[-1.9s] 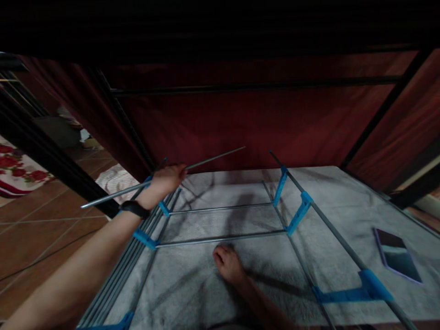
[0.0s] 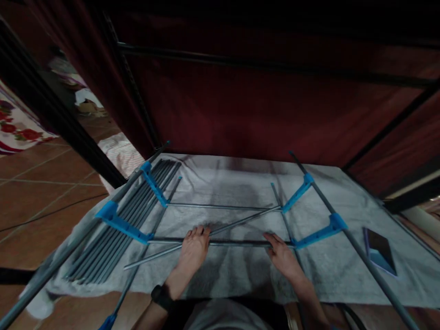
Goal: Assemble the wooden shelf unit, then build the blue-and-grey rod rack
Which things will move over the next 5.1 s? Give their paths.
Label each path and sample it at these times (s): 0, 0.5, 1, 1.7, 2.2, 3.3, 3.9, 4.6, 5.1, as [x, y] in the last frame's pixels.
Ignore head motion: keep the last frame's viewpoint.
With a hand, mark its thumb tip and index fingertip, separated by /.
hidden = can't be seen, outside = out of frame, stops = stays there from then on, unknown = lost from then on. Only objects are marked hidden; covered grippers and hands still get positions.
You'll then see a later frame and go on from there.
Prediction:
grey metal rod: [210, 234] [222, 220] [227, 203] [225, 195] [225, 191] [226, 186] [228, 192] [235, 201] [223, 206]
left hand: [207, 237]/[210, 232] [217, 223]/[218, 222] [224, 207]/[221, 207] [223, 199]/[220, 197] [223, 195]/[221, 194] [222, 189]/[222, 183] [164, 202]/[161, 198] [164, 216]/[159, 217] [164, 217]/[166, 209]
right hand: [271, 247]/[263, 236] [278, 204]/[276, 203] [283, 185]/[282, 188] [284, 184]/[283, 184] [284, 182]/[283, 183] [276, 184]/[276, 184] [275, 188]/[275, 188] [274, 195]/[274, 194] [269, 197]/[269, 196]

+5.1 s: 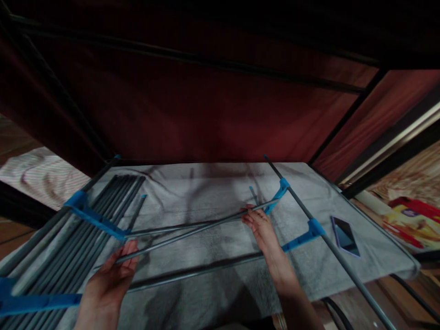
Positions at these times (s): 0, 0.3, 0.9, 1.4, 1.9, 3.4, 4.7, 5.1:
grey metal rod: [199, 229] [200, 229] [193, 235] [195, 234] [210, 220] [206, 208] [210, 201] [213, 198]
left hand: [120, 259]/[122, 249] [114, 264]/[121, 249] [122, 263]/[121, 250] [124, 269]/[122, 254] [133, 258]/[131, 250] [94, 221]/[96, 217] [53, 218]/[88, 198] [78, 211]/[93, 202]
right hand: [249, 211]/[249, 209] [247, 211]/[247, 208] [245, 216]/[246, 216] [246, 216]/[246, 214] [255, 201]/[254, 198] [262, 197]/[259, 197] [264, 193]/[261, 192] unknown

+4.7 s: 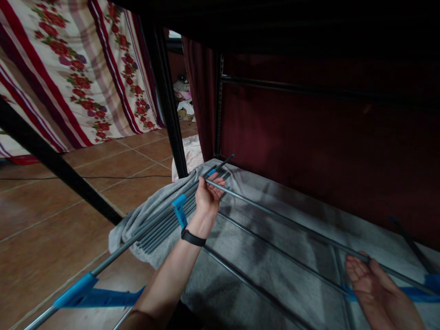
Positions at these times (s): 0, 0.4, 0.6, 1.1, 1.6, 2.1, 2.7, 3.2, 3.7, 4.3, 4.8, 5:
grey metal rod: [292, 223] [298, 223] [296, 221] [290, 218] [293, 221] [303, 225] stops
blue-and-grey rod rack frame: [247, 284] [247, 284] [247, 284] [256, 285] [257, 287] [250, 284] [250, 283] [248, 282] [250, 281] [251, 284] [253, 281] [249, 280]
left hand: [201, 177]/[217, 174] [210, 179]/[218, 177] [219, 187]/[219, 184] [218, 189]/[221, 177] [217, 182]/[217, 179] [215, 184]/[214, 168] [206, 180]/[209, 177] [206, 180]/[208, 178] [207, 180]/[208, 177] [207, 181]/[210, 178] [215, 185]/[219, 176] [212, 197]/[211, 195]

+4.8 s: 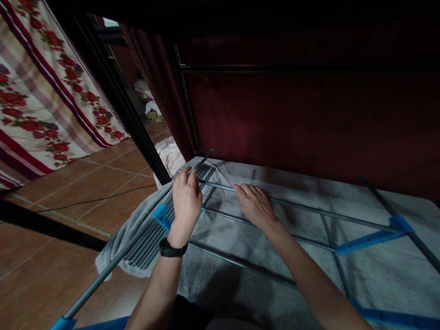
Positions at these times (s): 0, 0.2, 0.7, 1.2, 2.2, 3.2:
blue-and-grey rod rack frame: [247, 266] [245, 265] [249, 264] [250, 265] [248, 280] [245, 279]
left hand: [195, 184]/[197, 174] [195, 197]/[195, 195] [201, 200]/[200, 197] [202, 204]/[202, 205] [196, 209]/[188, 196] [179, 180]/[190, 175]
right hand: [242, 197]/[233, 188] [248, 208]/[237, 198] [339, 253]/[356, 253] [341, 247]/[347, 249] [335, 262]/[350, 258] [244, 206]/[244, 205]

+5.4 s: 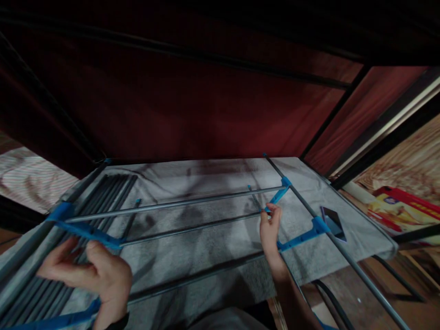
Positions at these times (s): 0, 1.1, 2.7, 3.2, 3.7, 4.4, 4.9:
grey metal rod: [192, 201] [192, 201] [212, 198] [212, 200] [210, 199] [191, 201] [192, 198]
blue-and-grey rod rack frame: [196, 273] [205, 265] [196, 281] [195, 282] [195, 283] [199, 276] [201, 274]
right hand: [265, 212]/[267, 204] [280, 190]/[282, 180] [275, 192]/[282, 184] [276, 193]/[280, 185] [277, 192]/[281, 185] [277, 192]/[279, 183] [274, 196]/[276, 189]

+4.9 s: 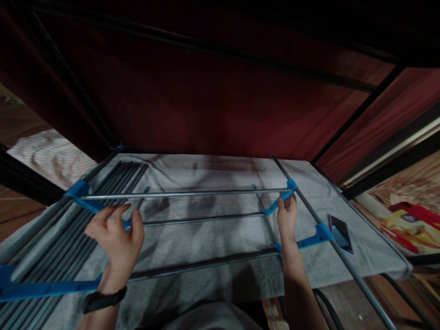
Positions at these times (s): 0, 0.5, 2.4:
blue-and-grey rod rack frame: [199, 265] [200, 264] [202, 253]
right hand: [280, 198]/[282, 192] [273, 207]/[274, 201] [277, 196]/[288, 188]

